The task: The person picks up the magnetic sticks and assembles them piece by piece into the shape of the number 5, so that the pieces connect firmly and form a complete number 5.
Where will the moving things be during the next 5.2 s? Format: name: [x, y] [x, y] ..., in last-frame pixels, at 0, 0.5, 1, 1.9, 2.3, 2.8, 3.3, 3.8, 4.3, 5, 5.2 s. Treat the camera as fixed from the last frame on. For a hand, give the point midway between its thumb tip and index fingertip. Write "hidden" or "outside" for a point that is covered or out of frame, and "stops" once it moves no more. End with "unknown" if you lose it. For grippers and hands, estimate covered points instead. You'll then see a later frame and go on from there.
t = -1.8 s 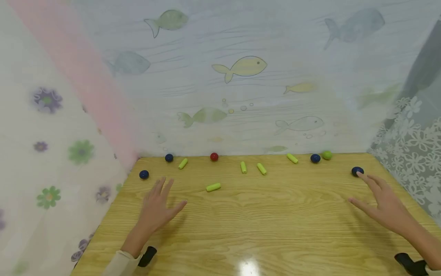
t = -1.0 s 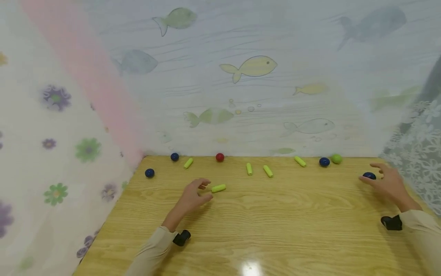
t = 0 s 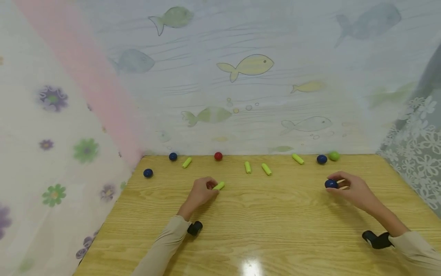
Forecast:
lime green magnetic stick: [218, 186] [224, 187] [243, 184] [267, 184] stops
dark blue magnetic ball: [331, 185] [295, 189] [281, 188] [279, 185] stops
dark blue magnetic ball: [148, 173] [148, 173] [148, 173] [148, 173] [148, 173] [148, 173] [148, 173] [148, 173] [149, 173] [179, 168] [189, 168]
left hand: [216, 188] [222, 188] [240, 185] [263, 183] [261, 182] [246, 180] [199, 168] [154, 164] [150, 170] [179, 166] [190, 167]
right hand: [325, 183] [290, 189] [277, 188] [274, 184] stops

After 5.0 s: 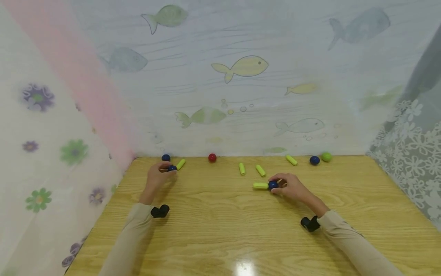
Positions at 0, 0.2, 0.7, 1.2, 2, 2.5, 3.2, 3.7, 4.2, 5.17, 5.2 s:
dark blue magnetic ball: [172, 169] [183, 170] [214, 178] [236, 182] [248, 185] stops
lime green magnetic stick: [181, 164] [181, 164] [181, 164] [181, 164] [181, 164] [181, 164] [181, 164] [181, 164] [181, 162] [203, 172] [204, 174]
left hand: [173, 168] [184, 169] [215, 177] [236, 183] [249, 185] [248, 186] [211, 169] [184, 162] [180, 163] [199, 172] [200, 173]

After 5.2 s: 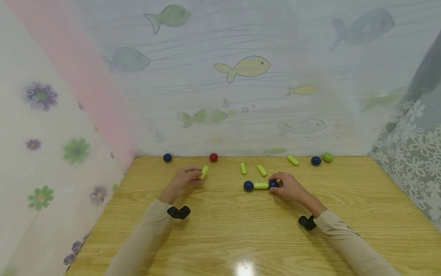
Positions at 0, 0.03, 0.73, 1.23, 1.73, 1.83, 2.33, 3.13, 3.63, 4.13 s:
lime green magnetic stick: [204, 172] [205, 173] [230, 192] [245, 197] [249, 197] stops
left hand: [200, 171] [201, 172] [226, 192] [240, 196] [246, 195] [246, 196] [247, 196] [242, 194] [217, 178] [179, 160]

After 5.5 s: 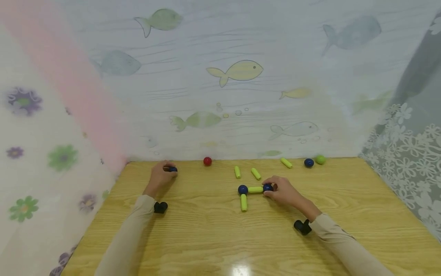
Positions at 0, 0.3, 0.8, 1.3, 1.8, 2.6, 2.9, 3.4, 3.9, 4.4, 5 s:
dark blue magnetic ball: [172, 170] [184, 179] [200, 196] [222, 214] [239, 219] [243, 216] stops
left hand: [175, 170] [185, 178] [202, 196] [224, 213] [241, 218] [244, 214] [244, 214] [244, 217] [245, 217] [243, 215] [237, 200]

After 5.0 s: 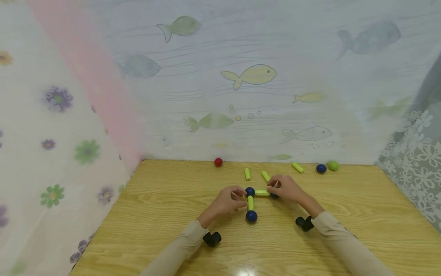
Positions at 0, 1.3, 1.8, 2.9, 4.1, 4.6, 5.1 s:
lime green magnetic stick: [266, 177] [266, 179] [285, 190] [262, 213] stops
left hand: [245, 199] [252, 192] [251, 192] [250, 188] [247, 189] stops
right hand: [265, 188] [267, 181] [285, 192] [262, 216] [249, 174] [223, 156] [216, 160]

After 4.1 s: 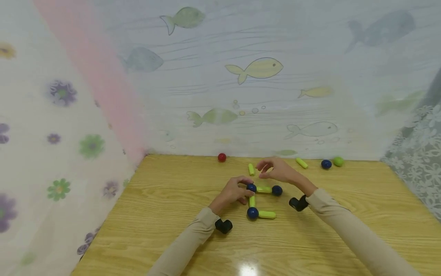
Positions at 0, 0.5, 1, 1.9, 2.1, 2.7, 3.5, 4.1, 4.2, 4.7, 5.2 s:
red magnetic ball: [222, 157] [222, 157] [223, 159] [251, 158] [263, 163] [284, 211] [280, 214] stops
right hand: [255, 173] [227, 154] [219, 159] [248, 157] [259, 163] [279, 209] [269, 216] [270, 214] [270, 214] [266, 181] [253, 166]

